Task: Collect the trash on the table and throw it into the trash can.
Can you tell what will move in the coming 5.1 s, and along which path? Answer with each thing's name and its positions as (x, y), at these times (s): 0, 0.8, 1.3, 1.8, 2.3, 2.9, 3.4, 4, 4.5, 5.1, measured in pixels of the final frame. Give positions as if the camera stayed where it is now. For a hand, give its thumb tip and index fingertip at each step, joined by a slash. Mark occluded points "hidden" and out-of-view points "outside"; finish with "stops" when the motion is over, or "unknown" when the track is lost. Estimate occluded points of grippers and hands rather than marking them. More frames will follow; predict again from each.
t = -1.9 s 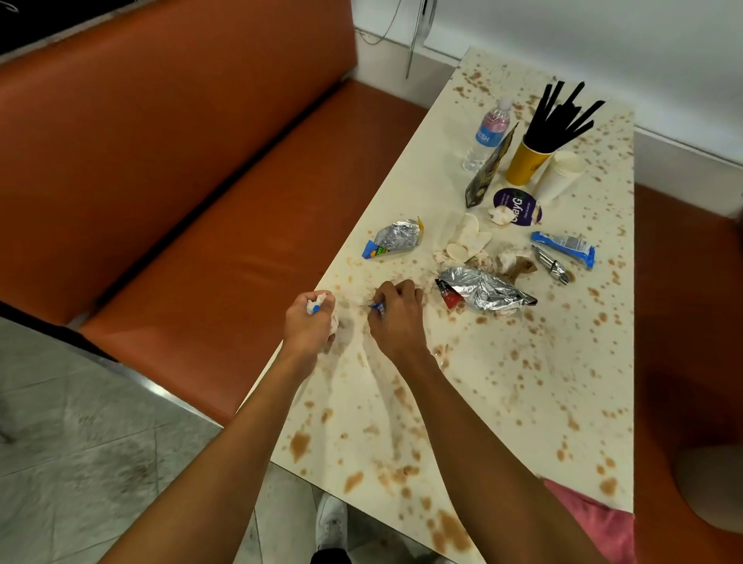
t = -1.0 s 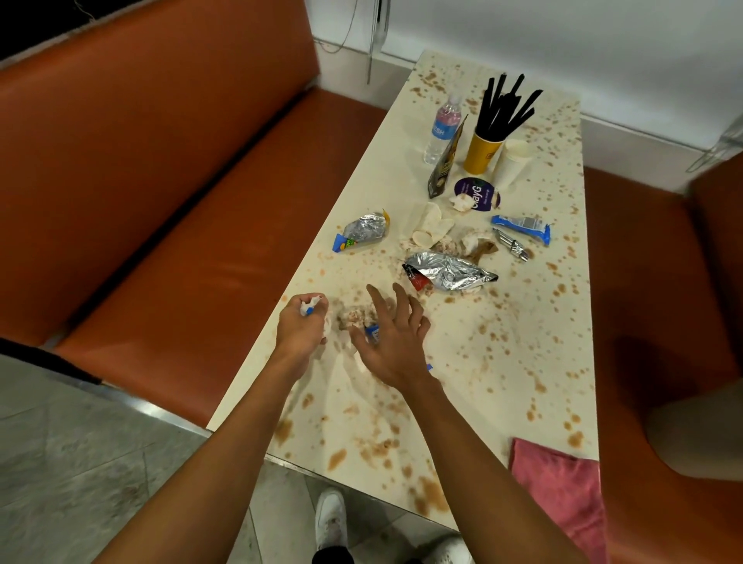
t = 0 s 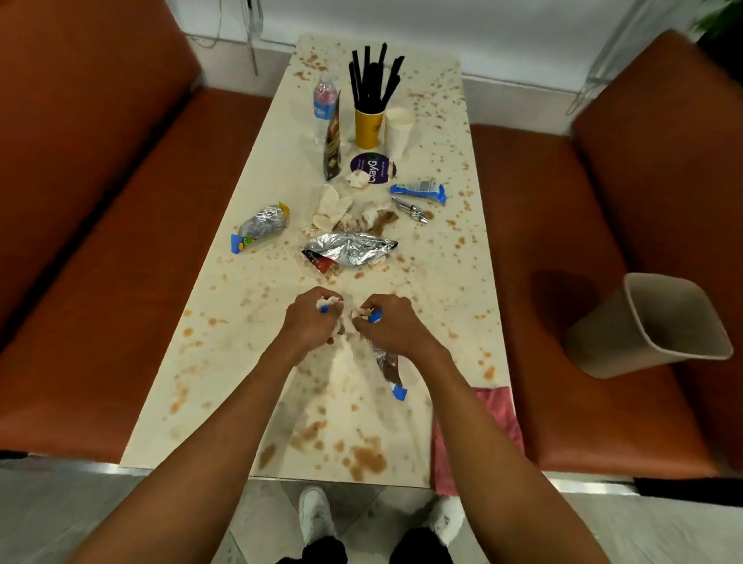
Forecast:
white tissue wad with blue scrap: (329, 306) (591, 313) (646, 296) (668, 291) hidden hidden hidden hidden hidden hidden
blue-ended silver wrapper bunched with tissue: (382, 347) (643, 355) (676, 316) (679, 323) hidden hidden hidden hidden hidden hidden
large silver and red foil bag: (348, 249) (348, 249) (348, 249) (348, 249) (348, 249) (348, 249) (361, 247) (342, 243) (324, 265) (313, 310)
left hand: (338, 303)/(340, 303) (612, 314)/(603, 310) (660, 296)/(656, 292) (697, 293)/(664, 280) (653, 278)/(664, 278) (472, 249)/(479, 243) (334, 238)/(342, 229) (314, 242)/(304, 237) (305, 227)/(309, 245) (291, 258)/(314, 278)
right hand: (357, 320)/(364, 323) (627, 315)/(629, 319) (679, 296)/(685, 297) (706, 314)/(700, 306) (688, 295)/(679, 288) (513, 253)/(506, 244) (385, 254)/(394, 230) (370, 241)/(374, 230) (341, 268)/(331, 248) (363, 316)/(328, 302)

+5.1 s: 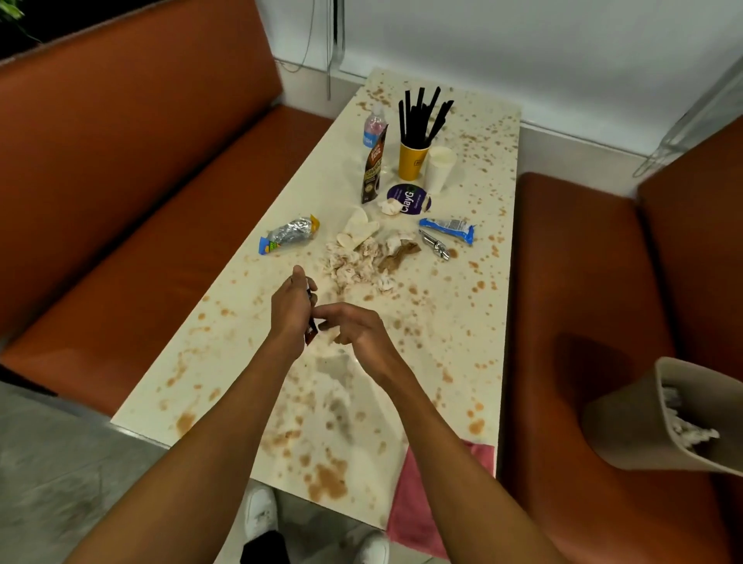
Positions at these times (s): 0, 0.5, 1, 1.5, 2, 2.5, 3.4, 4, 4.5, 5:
large silver and red foil bag: (311, 320) (287, 309) (302, 303) (296, 293) (282, 290) (276, 287) (273, 290) (273, 291) (301, 300) (437, 339)
bunch of stained tissues: (358, 269) (358, 269) (358, 269) (358, 269) (345, 268) (338, 266) (350, 290) (360, 285) (377, 309) (499, 352)
left hand: (297, 267)/(315, 290) (294, 264)/(301, 279) (313, 258)/(316, 280) (307, 250)/(306, 272) (298, 252)/(292, 276) (292, 249)/(287, 268) (293, 255)/(285, 275) (298, 256)/(289, 279) (334, 271)/(320, 288) (451, 332)/(449, 336)
right hand: (346, 334)/(318, 315) (372, 294)/(379, 270) (331, 279)/(339, 273) (310, 292)/(296, 268) (333, 287)/(344, 273) (343, 277)/(336, 256) (347, 294)/(349, 285) (343, 289)/(361, 282) (372, 316)/(374, 320) (497, 355)/(498, 361)

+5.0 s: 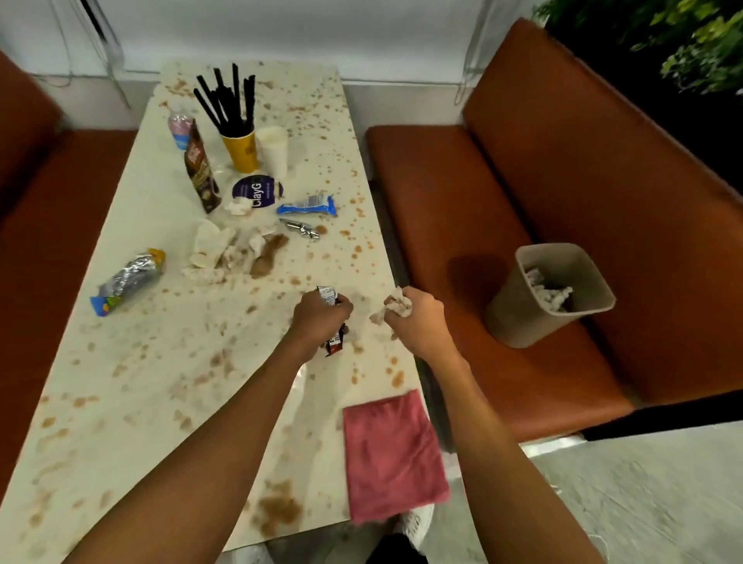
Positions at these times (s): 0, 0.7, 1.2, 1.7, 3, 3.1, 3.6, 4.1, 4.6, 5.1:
large silver and red foil bag: (332, 322) (556, 273) (582, 255) (594, 262) (518, 265) (518, 265) hidden hidden hidden hidden
silver wrapper with blue and yellow ends: (129, 280) (129, 280) (129, 280) (129, 280) (129, 280) (129, 280) (136, 274) (121, 283) (141, 289) (165, 336)
bunch of stained tissues: (395, 306) (579, 271) (572, 286) (591, 291) hidden hidden hidden hidden hidden hidden
left hand: (346, 308)/(346, 313) (534, 268)/(527, 275) (555, 261)/(546, 255) (576, 280)/(552, 264) (236, 261)/(242, 255) (209, 266)/(212, 260) (88, 292)/(91, 282) (76, 277)/(88, 281) (119, 272)/(135, 272) (127, 290)/(147, 291)
right hand: (393, 310)/(397, 315) (573, 280)/(577, 280) (578, 285)/(582, 273) (611, 287)/(608, 277) (286, 259)/(277, 255) (261, 264)/(250, 259) (151, 295)/(136, 275) (123, 293)/(120, 286) (142, 302)/(125, 294) (216, 286)/(200, 267)

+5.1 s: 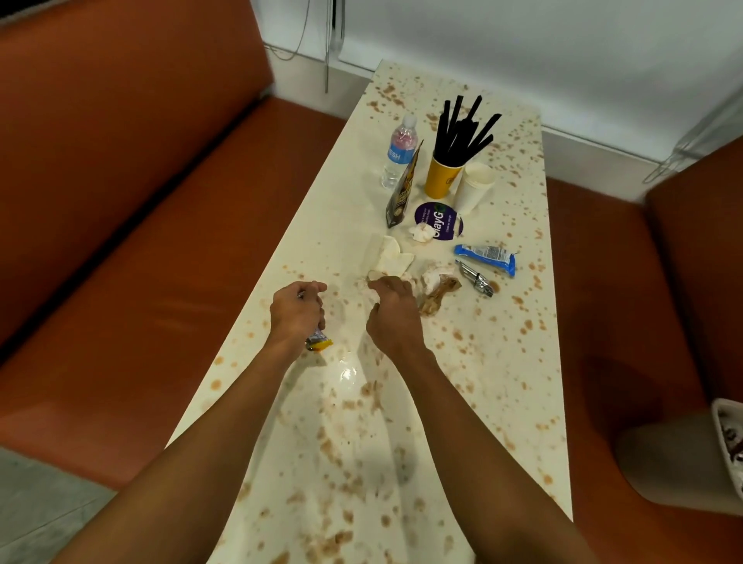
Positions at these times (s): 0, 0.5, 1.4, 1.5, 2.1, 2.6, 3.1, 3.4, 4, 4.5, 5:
silver wrapper with blue and yellow ends: (317, 337) (331, 351) (338, 352) (336, 354) (349, 356) (330, 352) (312, 348) (314, 350) (418, 349) (621, 414) outside
stained tissue scraps: (395, 283) (371, 303) (405, 283) (400, 286) (362, 322) (335, 318) (315, 306) (315, 305) (399, 295) (568, 346) (688, 408)
crushed white paper cup: (390, 258) (390, 258) (390, 258) (390, 258) (390, 258) (390, 258) (390, 258) (378, 272) (464, 300) (642, 385) outside
left hand: (309, 285)/(323, 292) (330, 291)/(342, 305) (337, 293)/(344, 310) (335, 295)/(343, 307) (352, 295)/(361, 309) (335, 289)/(338, 305) (317, 280)/(321, 298) (330, 292)/(323, 302) (421, 311)/(419, 302) (620, 373)/(621, 355) outside
right hand: (385, 312)/(374, 286) (371, 315)/(366, 306) (405, 296)/(415, 273) (396, 294)/(410, 278) (373, 330)/(372, 325) (374, 325)/(352, 304) (360, 283)/(392, 238) (366, 289)/(389, 250) (455, 324)/(486, 282) (659, 404)/(689, 369) outside

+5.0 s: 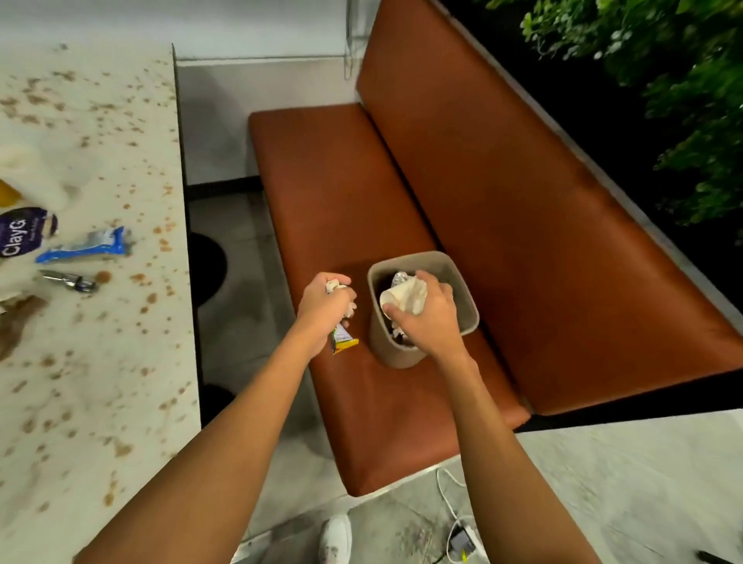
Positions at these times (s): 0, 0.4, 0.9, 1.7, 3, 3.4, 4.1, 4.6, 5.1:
silver wrapper with blue and yellow ends: (342, 336) (392, 312) (424, 312) (410, 307) stops
stained tissue scraps: (340, 292) (383, 278) hidden hidden hidden hidden hidden hidden hidden
crushed white paper cup: (403, 298) (426, 317) (433, 322) stops
brown-soaked tissue: (15, 322) (15, 322) (15, 322) (15, 322) (15, 322) (15, 322) outside outside hidden
left hand: (351, 297)/(350, 284) (391, 297)/(387, 270) (422, 318)/(407, 295) (340, 293)/(349, 285) outside outside outside outside outside
right hand: (385, 308)/(417, 276) (426, 315)/(450, 287) (455, 326)/(463, 301) (393, 310)/(401, 284) outside outside (6, 315)/outside outside (75, 286)/(66, 263)

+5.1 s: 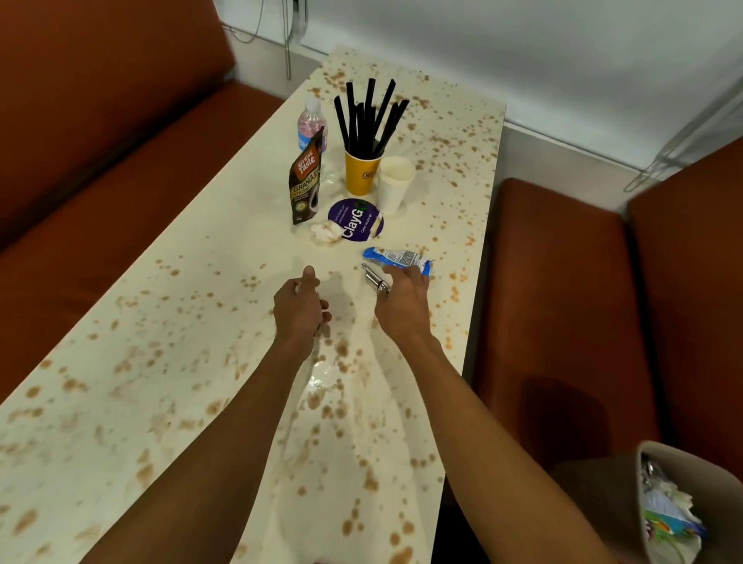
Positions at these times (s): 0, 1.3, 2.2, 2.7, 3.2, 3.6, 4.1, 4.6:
brown-soaked tissue: hidden hidden hidden hidden hidden hidden (392, 340) (501, 441)
small narrow silver wrapper: (375, 278) (317, 279) (308, 278) (331, 282) (333, 292) (344, 297) (411, 349) (508, 443)
small white tissue ball: (326, 233) (326, 233) (334, 256) (362, 263) (391, 270) (415, 276) (481, 358) (612, 511)
blue wrapper with barcode: (398, 259) (398, 259) (398, 259) (388, 257) (388, 288) (396, 293) (449, 371) (569, 509)
left hand: (306, 268)/(319, 286) (305, 257)/(316, 279) (302, 254)/(304, 277) (328, 259)/(331, 275) (333, 269)/(335, 286) (345, 278)/(345, 296) (419, 349)/(413, 365) (540, 463)/(531, 481)
right hand: (387, 297)/(388, 271) (364, 275)/(344, 259) (331, 265)/(329, 249) (399, 256)/(397, 239) (387, 280)/(393, 274) (417, 285)/(408, 280) (473, 369)/(465, 357) (613, 525)/(601, 514)

